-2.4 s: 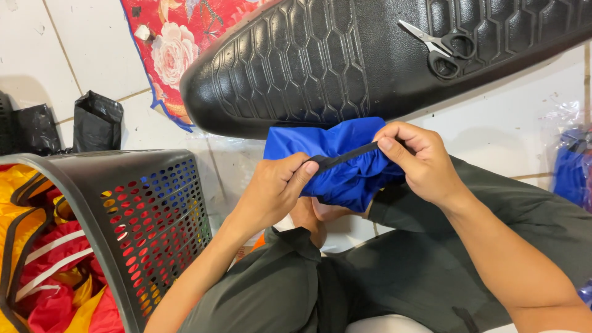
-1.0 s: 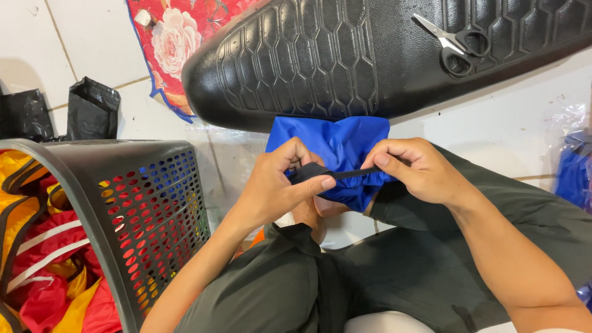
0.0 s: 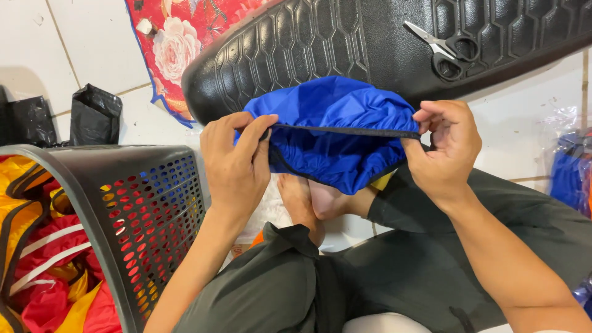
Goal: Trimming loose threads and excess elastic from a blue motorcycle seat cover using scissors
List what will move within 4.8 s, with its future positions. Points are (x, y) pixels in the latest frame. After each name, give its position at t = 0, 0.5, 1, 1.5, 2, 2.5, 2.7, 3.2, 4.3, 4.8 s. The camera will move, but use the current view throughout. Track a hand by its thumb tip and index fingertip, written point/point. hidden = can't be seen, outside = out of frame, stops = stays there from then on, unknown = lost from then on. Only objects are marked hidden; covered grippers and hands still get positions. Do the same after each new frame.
blue seat cover with black elastic: (331, 131) (329, 129) (323, 119) (330, 117) (322, 125) (322, 137) (320, 137) (323, 136) (336, 140) (334, 135)
left hand: (263, 122)/(274, 118) (262, 128)/(272, 121) (245, 126)/(253, 115) (336, 158)/(340, 133) (350, 150)/(365, 149) (340, 158)/(349, 152) (346, 174)/(346, 162) (341, 161)/(327, 157) (304, 139)/(297, 143) (306, 158)/(287, 165)
right hand: (401, 116)/(422, 103) (387, 121)/(410, 116) (391, 118)/(410, 126) (387, 138)/(400, 131) (379, 169)/(385, 159) (385, 162)/(383, 143) (388, 159)/(413, 170) (390, 152)/(416, 158) (398, 147)/(389, 143) (412, 161)/(415, 149)

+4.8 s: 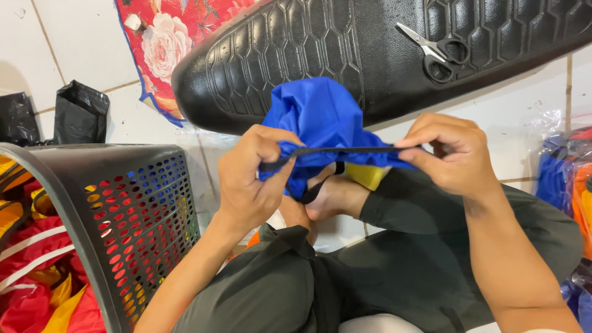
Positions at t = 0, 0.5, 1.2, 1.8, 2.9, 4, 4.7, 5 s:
blue seat cover with black elastic: (319, 134) (326, 117) (338, 117) (317, 127) (319, 127) (321, 125) (320, 131) (321, 121)
left hand: (291, 158)/(271, 166) (252, 154)/(251, 154) (349, 160)/(339, 156) (238, 139)/(255, 145) (197, 124)/(218, 119) (323, 164)/(325, 160) (301, 146)/(315, 146) (337, 175)/(341, 150)
right hand: (399, 158)/(401, 147) (433, 142)/(445, 146) (393, 158)/(413, 171) (393, 126)/(388, 124) (424, 85)/(451, 93) (391, 131)/(388, 144) (354, 173)/(355, 165) (358, 161)/(361, 157)

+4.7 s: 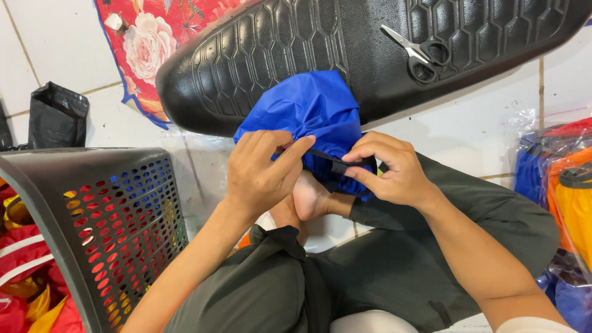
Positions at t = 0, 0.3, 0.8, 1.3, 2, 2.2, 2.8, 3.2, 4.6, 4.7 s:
black-handled scissors: (416, 52) (416, 52) (416, 52) (416, 52) (416, 52) (416, 52) (416, 52) (416, 52) (423, 67) (421, 76)
left hand: (294, 139)/(308, 140) (330, 168)/(333, 144) (334, 166)/(332, 164) (332, 162)/(332, 165) (334, 170)/(330, 169) (335, 173)/(331, 170) (334, 177)/(328, 173) (336, 180)/(328, 174) (314, 175)/(318, 155) (311, 172)/(315, 155)
right hand: (345, 168)/(346, 159) (349, 155)/(352, 152) (346, 162)/(347, 174) (336, 174)/(339, 166) (343, 173)/(345, 170) (329, 183)/(336, 171) (337, 176)/(338, 177) (332, 197)/(335, 184) (429, 85)/(439, 69) (435, 90)/(442, 74)

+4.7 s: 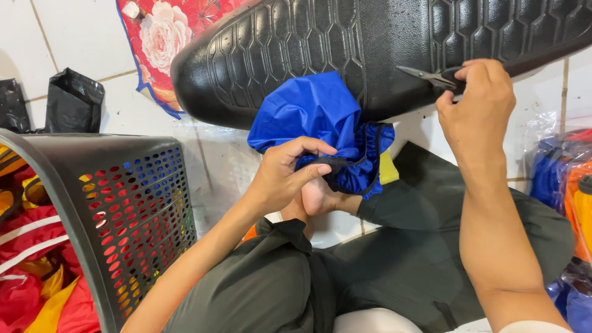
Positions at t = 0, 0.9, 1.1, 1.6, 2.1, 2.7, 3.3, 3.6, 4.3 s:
black-handled scissors: (438, 80) (364, 158) (360, 160) (362, 158) (362, 157) (369, 149) (361, 159) (359, 159) (351, 155)
left hand: (324, 172)/(329, 155) (319, 164)/(317, 151) (319, 165)/(305, 154) (314, 162)/(303, 159) (311, 160)/(302, 160) (305, 160)/(309, 163) (304, 161)/(308, 165) (320, 166)/(318, 165) (309, 151)/(301, 166)
right hand: (451, 94)/(460, 78) (379, 188)/(392, 145) (376, 188)/(389, 149) (374, 185)/(391, 147) (374, 186)/(389, 148) (379, 181)/(397, 145) (374, 189)/(389, 149) (372, 189)/(386, 151) (353, 185)/(375, 148)

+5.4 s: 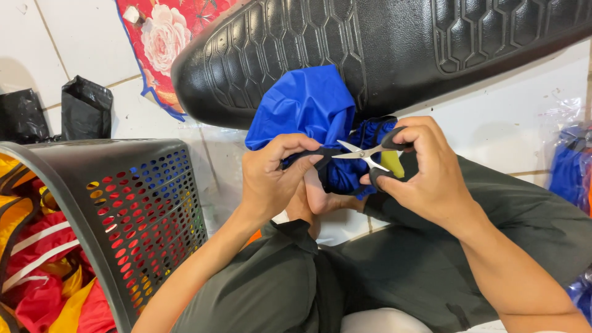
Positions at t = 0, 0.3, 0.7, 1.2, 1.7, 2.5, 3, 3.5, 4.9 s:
black-handled scissors: (365, 154) (357, 155) (359, 155) (358, 155) (359, 157) (363, 152) (384, 137) (503, 36) (495, 18)
left hand: (316, 159)/(310, 146) (316, 157)/(310, 146) (315, 158)/(315, 147) (318, 157)/(315, 146) (317, 155)/(321, 149) stops
right hand: (375, 179)/(398, 143) (374, 175)/(388, 147) (377, 172)/(390, 144) (381, 171)/(391, 143) (374, 163)/(386, 141) (382, 149)/(391, 141) (388, 140)/(406, 132) (476, 56)/(505, 61) (353, 173)/(356, 174)

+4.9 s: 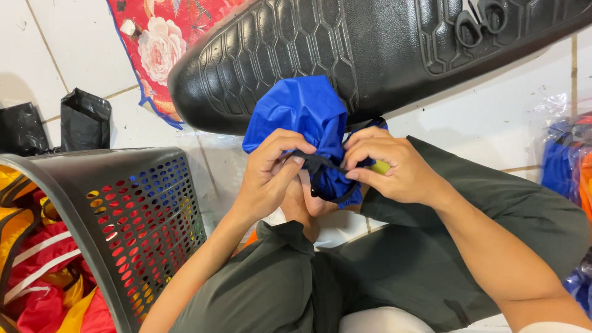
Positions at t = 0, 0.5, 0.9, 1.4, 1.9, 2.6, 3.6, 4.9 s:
black-handled scissors: (476, 9) (476, 9) (476, 9) (476, 9) (476, 9) (492, 13) (462, 108) (354, 170)
left hand: (301, 156)/(312, 150) (314, 162)/(321, 161) (325, 172)/(327, 155) (325, 169)/(323, 159) (322, 175)/(322, 165) (319, 173)/(318, 162) (308, 161)/(309, 154) (315, 173)/(315, 160)
right hand: (346, 171)/(349, 172) (351, 166)/(343, 166) (349, 162)/(344, 159) (345, 161)/(342, 160) (477, 32)/(498, 13) (485, 36)/(502, 31) (472, 145)/(453, 111) (373, 191)/(394, 156)

